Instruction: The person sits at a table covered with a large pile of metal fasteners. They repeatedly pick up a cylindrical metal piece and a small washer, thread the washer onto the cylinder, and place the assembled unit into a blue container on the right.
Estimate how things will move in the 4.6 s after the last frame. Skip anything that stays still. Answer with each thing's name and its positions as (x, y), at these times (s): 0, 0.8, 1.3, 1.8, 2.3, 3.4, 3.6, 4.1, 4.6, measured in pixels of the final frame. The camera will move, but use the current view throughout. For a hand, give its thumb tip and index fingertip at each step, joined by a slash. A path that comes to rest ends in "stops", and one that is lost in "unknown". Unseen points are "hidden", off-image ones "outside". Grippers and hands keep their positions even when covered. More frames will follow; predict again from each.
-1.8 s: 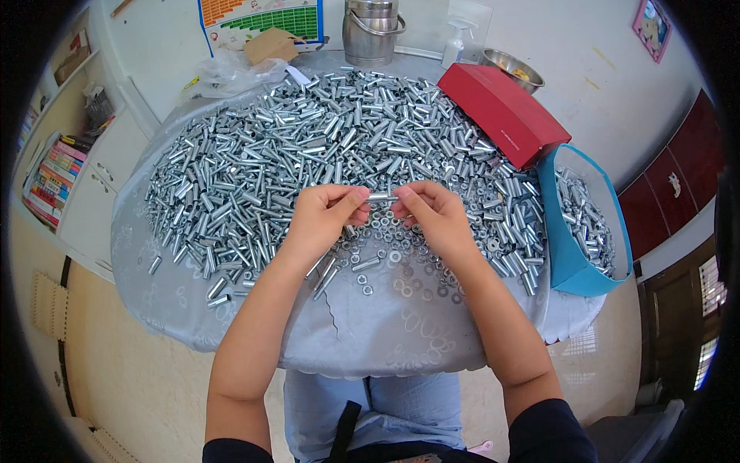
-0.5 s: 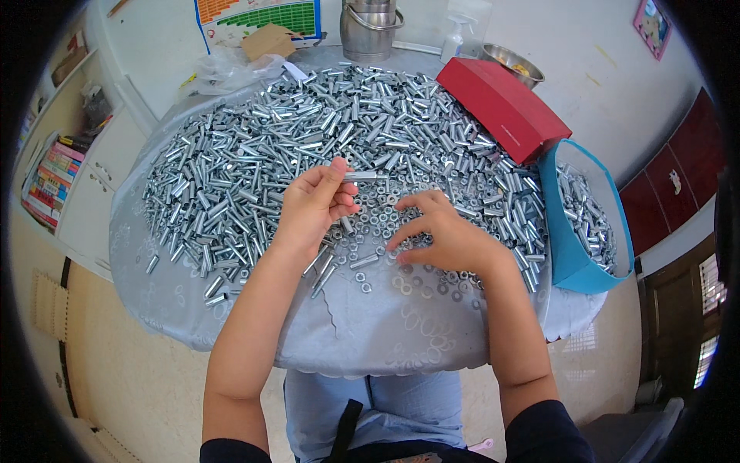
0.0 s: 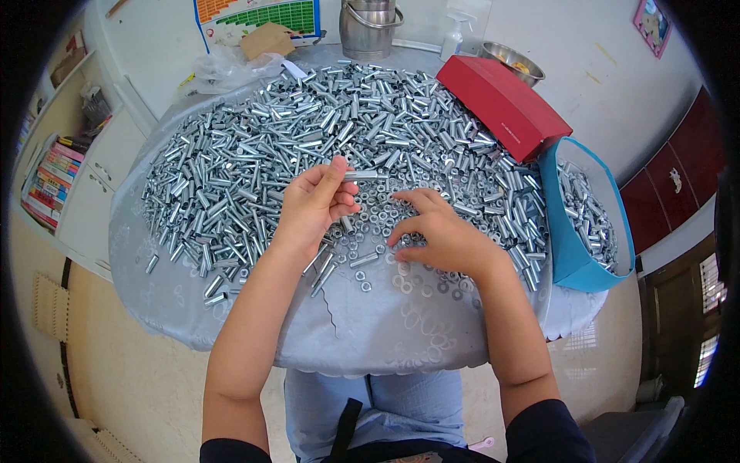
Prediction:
metal bolt with cylindrical sleeve: (361, 175) (362, 178) (369, 184) (370, 182) (374, 188) (365, 177) stops
flat metal washer: (392, 250) (390, 237) (410, 182) (399, 184) (393, 188) hidden hidden hidden hidden
left hand: (338, 157)/(348, 179) (339, 160)/(350, 181) (346, 164)/(357, 186) (344, 163)/(358, 186) (350, 166)/(367, 187) (338, 159)/(355, 178) unknown
right hand: (405, 257)/(397, 243) (401, 245)/(396, 232) (411, 190)/(410, 174) (403, 194)/(402, 177) (394, 201)/(397, 184) (387, 246)/(379, 236) (385, 245)/(379, 234) (386, 244)/(375, 228) (386, 246)/(384, 236)

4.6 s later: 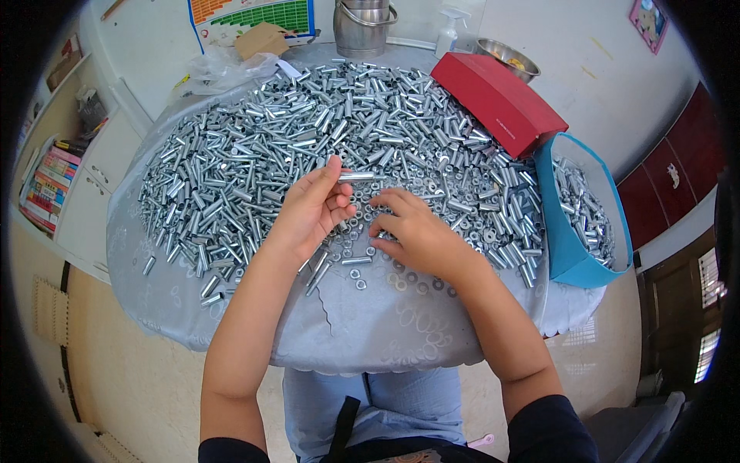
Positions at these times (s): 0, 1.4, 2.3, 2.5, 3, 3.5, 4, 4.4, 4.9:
small metal lock washer: (372, 237) (390, 184) (386, 187) (384, 187) hidden hidden hidden hidden hidden
metal hex nut: hidden hidden hidden hidden hidden (362, 229) (392, 179) stops
left hand: (330, 158)/(346, 178) (339, 163)/(347, 185) (342, 164)/(354, 190) (342, 164)/(355, 190) (322, 155)/(338, 173) (329, 157)/(343, 175) (339, 161)/(346, 185) stops
right hand: (381, 244)/(379, 234) (393, 192)/(398, 184) (390, 192)/(390, 182) (389, 194)/(389, 183) (376, 221)/(376, 210) (369, 234)/(367, 222) (395, 183)/(395, 176) (391, 188)/(394, 179) (390, 189)/(393, 178)

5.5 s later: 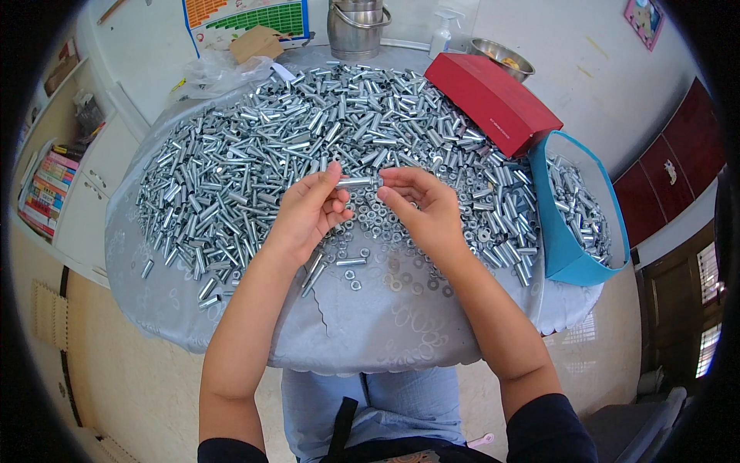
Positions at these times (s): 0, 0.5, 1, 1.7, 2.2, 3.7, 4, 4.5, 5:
metal bolt with cylindrical sleeve: (354, 182) (355, 183) (362, 189) (361, 188) (360, 190) (363, 194) stops
left hand: (334, 163)/(339, 187) (333, 164)/(341, 186) (340, 169)/(351, 189) (340, 170)/(349, 190) (339, 169)/(350, 191) (344, 174)/(354, 193) (346, 175)/(356, 194) stops
right hand: (383, 191)/(385, 175) (384, 188)/(381, 183) (390, 181)/(387, 203) (379, 198)/(389, 172) (381, 191)/(381, 198) (382, 192)/(378, 218) (380, 194)/(378, 224) (375, 204)/(379, 223) (375, 207)/(379, 212)

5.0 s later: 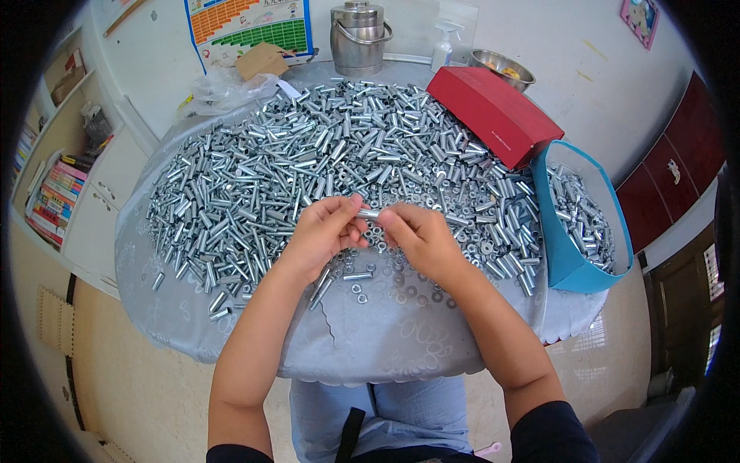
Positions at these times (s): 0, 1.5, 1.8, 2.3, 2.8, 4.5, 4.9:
right hand: (379, 223)/(384, 227) (383, 213)/(390, 232) (377, 221)/(392, 227) (377, 219)/(392, 238) (383, 207)/(388, 243) (385, 213)/(387, 226) (388, 207)/(389, 233)

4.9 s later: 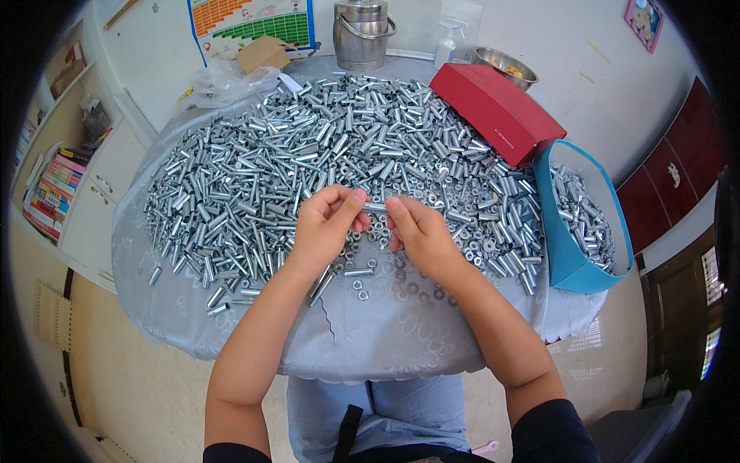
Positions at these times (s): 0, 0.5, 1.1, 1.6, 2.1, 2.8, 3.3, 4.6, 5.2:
metal bolt with cylindrical sleeve: (373, 208) (371, 208) (367, 227) (371, 235) (376, 238) (366, 230) (365, 232) (417, 172) hidden
left hand: (362, 193)/(366, 204) (356, 187)/(363, 206) (363, 203)/(350, 240) (357, 214)/(348, 233) (362, 217)/(351, 233) (362, 206)/(348, 240) (361, 207)/(348, 237) (329, 203)/(327, 200) (321, 236)/(324, 230)
right hand: (390, 203)/(391, 229) (387, 205)/(388, 225) (375, 225)/(384, 234) (373, 218)/(381, 249) (376, 218)/(388, 252) (371, 233)/(379, 231) (372, 231)/(380, 239) (435, 170)/(431, 185) (364, 281)/(358, 257)

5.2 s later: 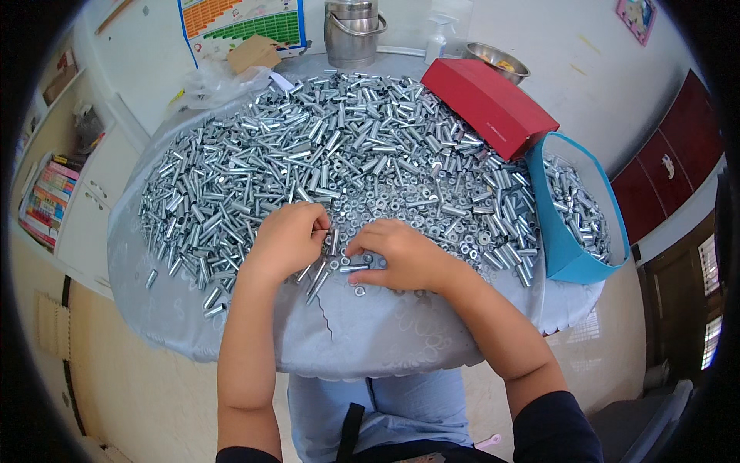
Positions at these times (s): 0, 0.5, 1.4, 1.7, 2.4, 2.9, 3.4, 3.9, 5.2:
hollow metal sleeve: (354, 267) (355, 268) (390, 184) (396, 197) (387, 207) (384, 202) (385, 202) (384, 204) (362, 179)
threaded metal bolt: hidden (331, 215) (351, 194) (367, 200) (361, 196) (363, 193) (368, 199) (371, 203) (353, 182)
left hand: (317, 233)/(319, 227) (328, 220)/(330, 208) (332, 180)/(339, 174) (347, 187)/(353, 184) (342, 181)/(345, 177) (348, 183)/(347, 177) (369, 205)/(365, 193) (375, 219)/(369, 204) (354, 193)/(344, 190)
right hand: (360, 277)/(354, 253) (360, 276)/(357, 256) (398, 188)/(392, 195) (402, 187)/(394, 193) (392, 194)/(380, 195) (394, 194)/(377, 194) (400, 189)/(381, 192) (397, 189)/(379, 194) (413, 176)/(402, 180)

